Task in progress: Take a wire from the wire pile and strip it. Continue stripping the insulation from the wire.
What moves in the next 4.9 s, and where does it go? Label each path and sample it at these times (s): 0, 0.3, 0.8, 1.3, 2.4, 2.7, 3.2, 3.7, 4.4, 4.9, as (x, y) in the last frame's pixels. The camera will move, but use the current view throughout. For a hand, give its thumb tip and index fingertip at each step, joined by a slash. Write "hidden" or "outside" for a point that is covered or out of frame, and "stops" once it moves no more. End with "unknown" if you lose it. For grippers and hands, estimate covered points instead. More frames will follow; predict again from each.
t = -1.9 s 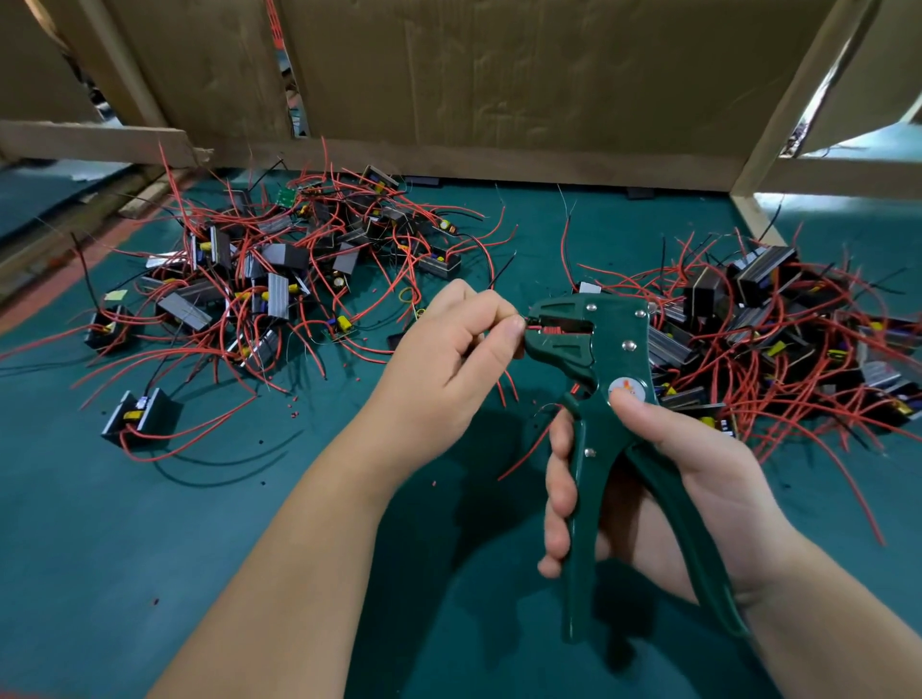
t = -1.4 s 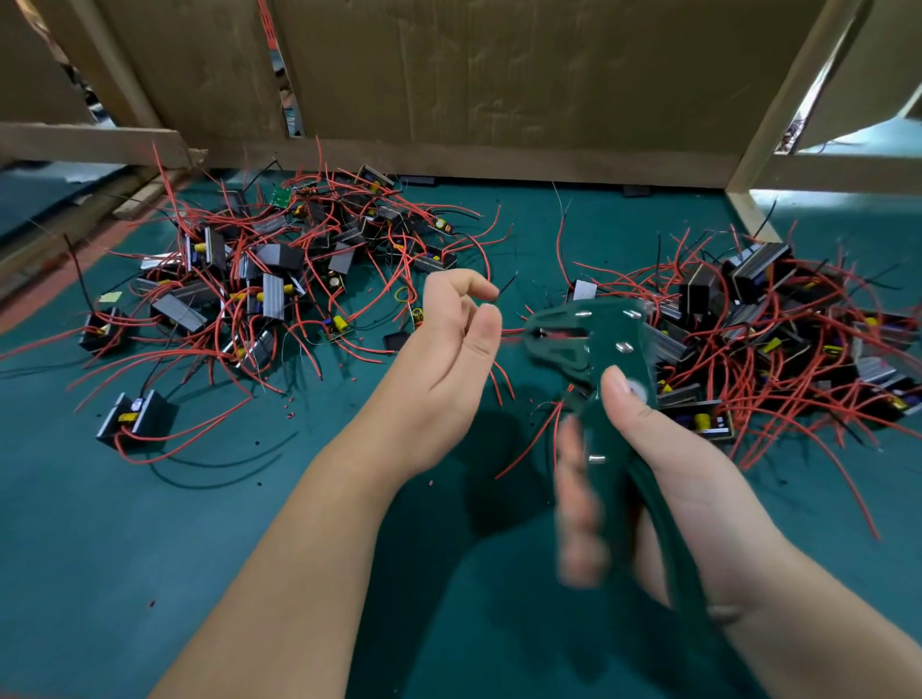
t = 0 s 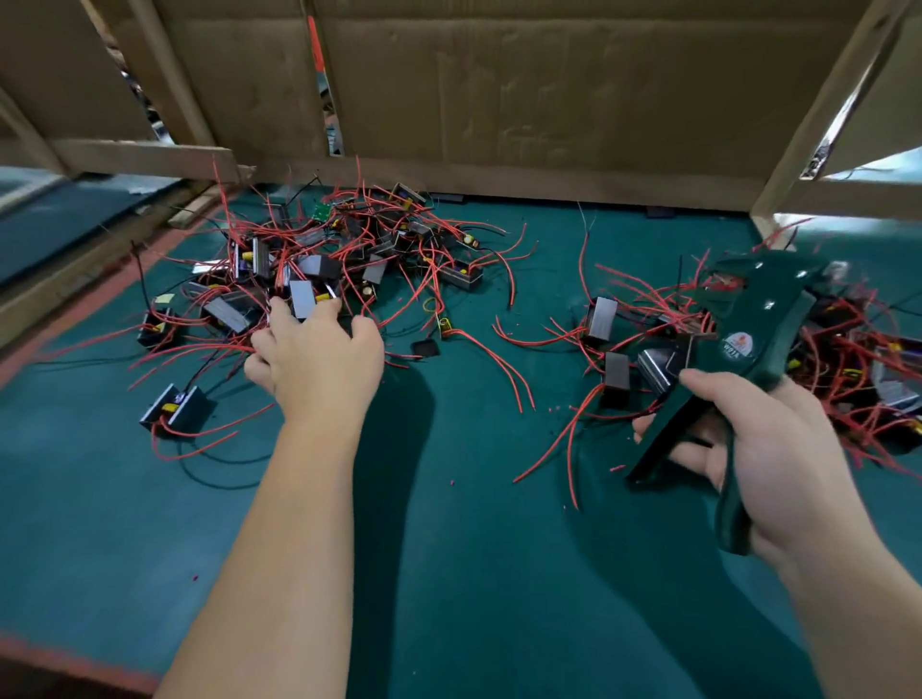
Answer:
green wire stripper: (728, 363) (741, 364) (696, 375) (633, 394) (624, 401) (625, 426) (610, 464) (672, 382) (625, 428) (614, 452)
small black module with red wires: (303, 298) (299, 285) (580, 356) (542, 399) (528, 399) (523, 380) (482, 350) (490, 355) (459, 353) (450, 370)
left hand: (347, 318)/(335, 302) (344, 308)/(324, 286) (577, 391)/(580, 391) (487, 373)/(517, 363) (537, 355)/(536, 382) (524, 357)/(545, 367) (499, 294)/(528, 292) (569, 341)/(562, 352) (524, 367)/(521, 375) (509, 397)/(503, 402)
right hand: (680, 374)/(670, 367) (689, 372)/(673, 371) (723, 389)/(587, 334) (629, 442)/(538, 374) (611, 454)/(533, 375) (602, 464)/(516, 422) (611, 519)/(519, 471) (696, 393)/(574, 370) (625, 459)/(554, 465) (583, 463)/(564, 499)

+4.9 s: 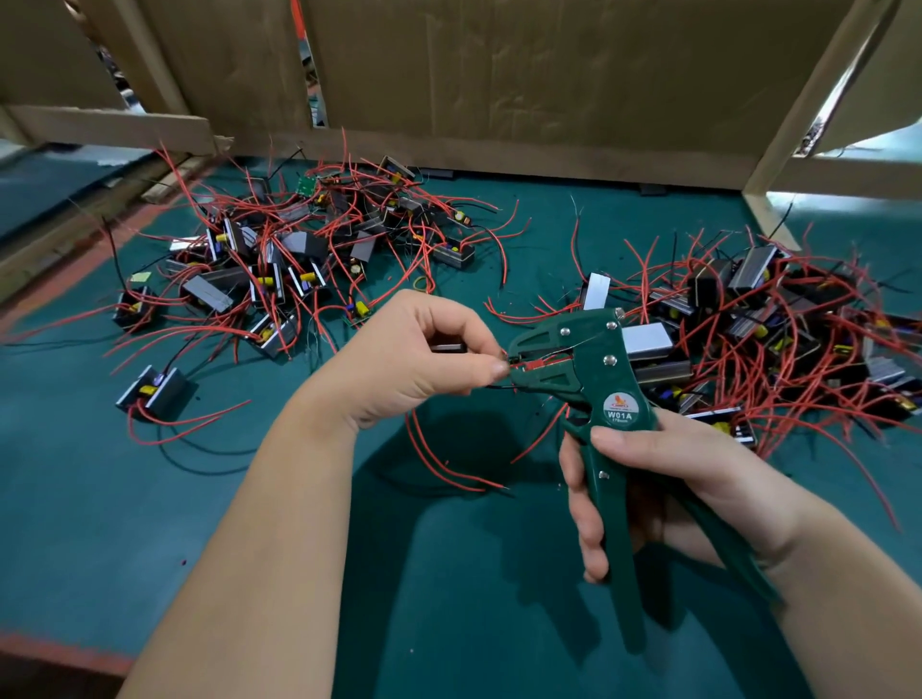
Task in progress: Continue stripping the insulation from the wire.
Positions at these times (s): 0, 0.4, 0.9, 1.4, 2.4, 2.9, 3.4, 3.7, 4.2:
green wire stripper: (614, 428) (610, 426) (605, 423) (607, 428) (631, 387) (622, 390) (616, 407) (615, 408) (609, 418)
small black module with red wires: (447, 346) (445, 342) (441, 340) (443, 346) (473, 363) (459, 336) stops
left hand: (506, 375)/(500, 379) (507, 371)/(497, 375) (499, 362)/(496, 369) (499, 373)/(489, 379) (529, 382)/(513, 384) (521, 357)/(525, 355) (518, 350)/(525, 351) (521, 356)/(512, 350) (507, 360)/(502, 363)
right hand: (583, 440)/(562, 476) (582, 430)/(553, 476) (584, 416)/(549, 475) (579, 419)/(553, 481) (622, 376)/(565, 412) (641, 413)/(549, 417) (635, 435)/(546, 450) (623, 440)/(549, 452) (586, 411)/(556, 469)

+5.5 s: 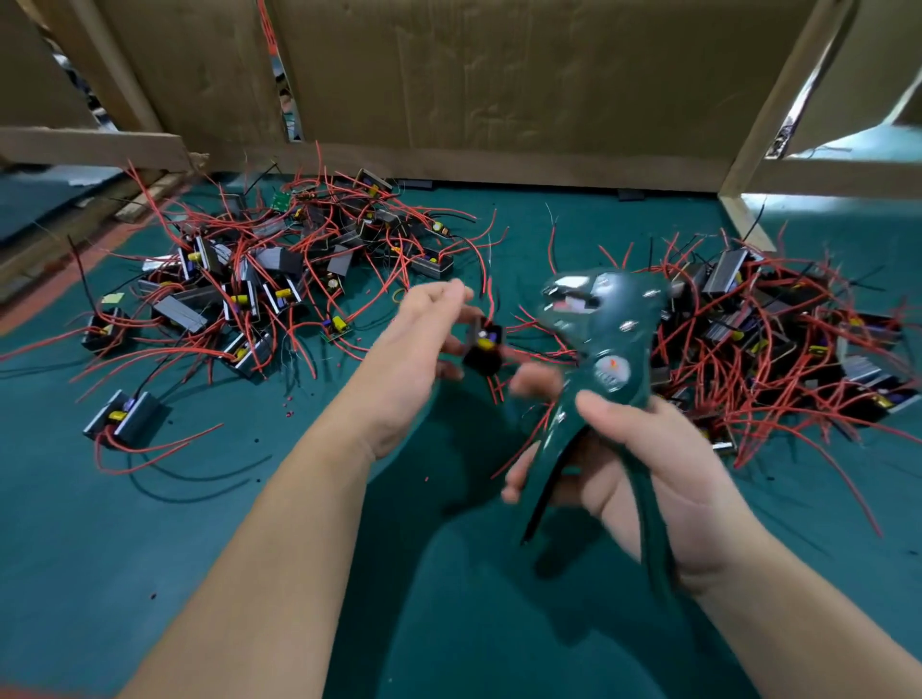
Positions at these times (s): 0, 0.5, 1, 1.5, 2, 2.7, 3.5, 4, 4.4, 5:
green wire stripper: (605, 392) (671, 359) (744, 346) (643, 376) (617, 373) (558, 398) (612, 370) (595, 377) (582, 383) (601, 399)
small black module with red wires: (486, 347) (594, 363) (686, 332) stops
small black module with red wires: hidden hidden hidden hidden (306, 307) (289, 292) (404, 368) (454, 396) (463, 390) (466, 378)
left hand: (460, 286)/(478, 300) (354, 342)/(323, 313) (324, 318)/(336, 295) (294, 304)/(295, 280) (310, 320)/(311, 278) (308, 304)/(275, 255) (385, 328)/(376, 279) (471, 320)/(466, 305) (482, 320)/(485, 323) (509, 321)/(518, 329)
right hand: (570, 405)/(516, 385) (644, 379)/(614, 330) (737, 373)/(646, 290) (658, 387)/(552, 356) (630, 378)/(562, 363) (558, 394)/(527, 407) (607, 364)/(606, 370) (595, 378)/(525, 380) (585, 393)/(505, 397) (605, 389)/(534, 435)

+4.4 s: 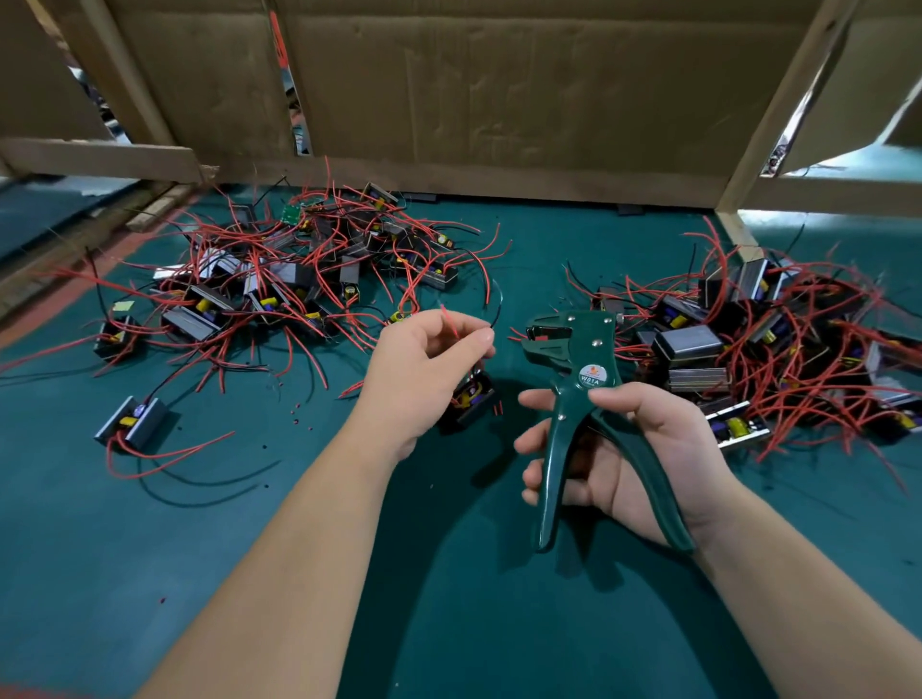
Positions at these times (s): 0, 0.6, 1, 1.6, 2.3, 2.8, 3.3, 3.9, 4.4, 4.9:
green wire stripper: (585, 393) (605, 409) (603, 411) (597, 417) (625, 396) (609, 404) (594, 414) (599, 418) (601, 418) (564, 418)
small black module with red wires: (468, 399) (473, 387) (455, 354) (449, 354) (488, 397) (455, 353) hidden hidden hidden (497, 376)
left hand: (487, 331)/(490, 334) (514, 332)/(524, 340) (514, 337)/(523, 336) (511, 340)/(517, 318) (490, 319)/(501, 353) (502, 335)/(531, 325) (498, 334)/(491, 379) (496, 346)/(510, 374) (508, 342)/(509, 369) (400, 264)/(510, 270)
right hand: (588, 403)/(510, 407) (608, 399)/(539, 444) (601, 390)/(542, 448) (597, 384)/(541, 454) (618, 351)/(584, 438) (618, 408)/(552, 433) (601, 406)/(535, 446) (602, 394)/(547, 461) (581, 386)/(556, 465) (569, 398)/(478, 431)

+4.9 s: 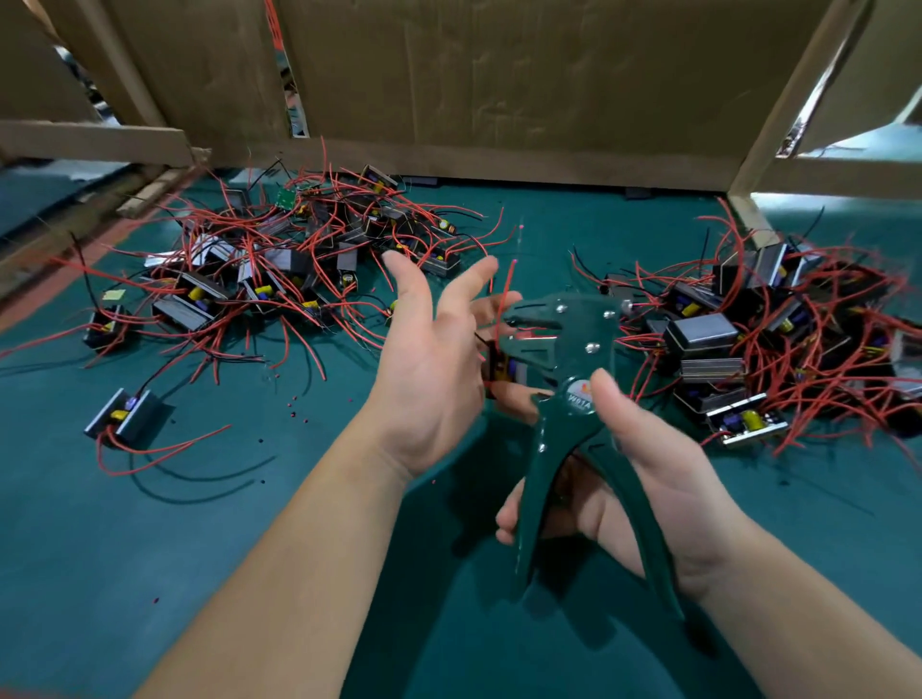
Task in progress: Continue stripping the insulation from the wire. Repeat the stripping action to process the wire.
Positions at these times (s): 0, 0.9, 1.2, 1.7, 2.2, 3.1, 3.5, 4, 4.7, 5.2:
green wire stripper: (573, 412) (650, 371) (634, 374) (603, 391) (646, 371) (599, 412) (671, 367) (685, 360) (700, 385) (613, 394)
small black module with red wires: hidden hidden hidden hidden (381, 285) (501, 397) (578, 354) (592, 332) (429, 338) (457, 368)
small black module with red wires: hidden hidden hidden hidden hidden hidden (477, 447) (493, 417) stops
left hand: (399, 248)/(515, 256) (294, 284)/(293, 239) (316, 330)/(305, 305) (307, 270)/(321, 258) (452, 334)/(530, 268) (510, 406)/(486, 475) (542, 384)/(512, 475) (565, 382)/(571, 317) (408, 249)/(423, 263) (505, 283)/(507, 292)
right hand: (580, 392)/(482, 426) (677, 316)/(601, 353) (655, 341)/(593, 387) (639, 388)/(542, 416) (665, 351)/(551, 364) (614, 424)/(494, 398) (676, 382)/(566, 321) (669, 375)/(599, 288) (666, 379)/(556, 329) (604, 413)/(517, 416)

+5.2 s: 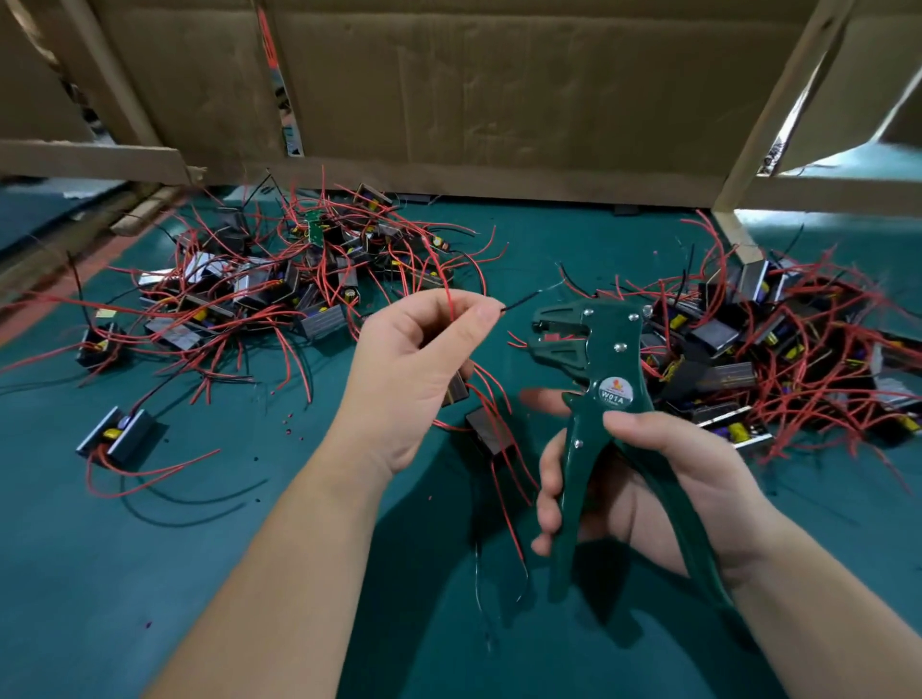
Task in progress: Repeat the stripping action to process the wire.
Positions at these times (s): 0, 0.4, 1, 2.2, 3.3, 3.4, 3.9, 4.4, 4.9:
green wire stripper: (606, 411) (619, 418) (609, 425) (614, 431) (586, 433) (590, 434) (611, 434) (611, 434) (632, 405)
small black module with red wires: (454, 386) (438, 349) (429, 350) (434, 354) (428, 344) (431, 347) (440, 352) (447, 358) (468, 371)
left hand: (500, 303)/(502, 311) (526, 332)/(519, 330) (511, 339)/(514, 337) (509, 348)/(508, 351) (502, 307)/(508, 331) (506, 307)/(512, 331) (516, 319)/(516, 336) (519, 327)/(519, 342) (477, 296)/(507, 377)
right hand: (599, 430)/(513, 432) (612, 433)/(549, 458) (606, 435)/(547, 464) (601, 413)/(562, 481) (585, 458)/(525, 470) (584, 459)/(524, 473) (589, 442)/(545, 474) (578, 430)/(549, 476) (612, 372)/(563, 426)

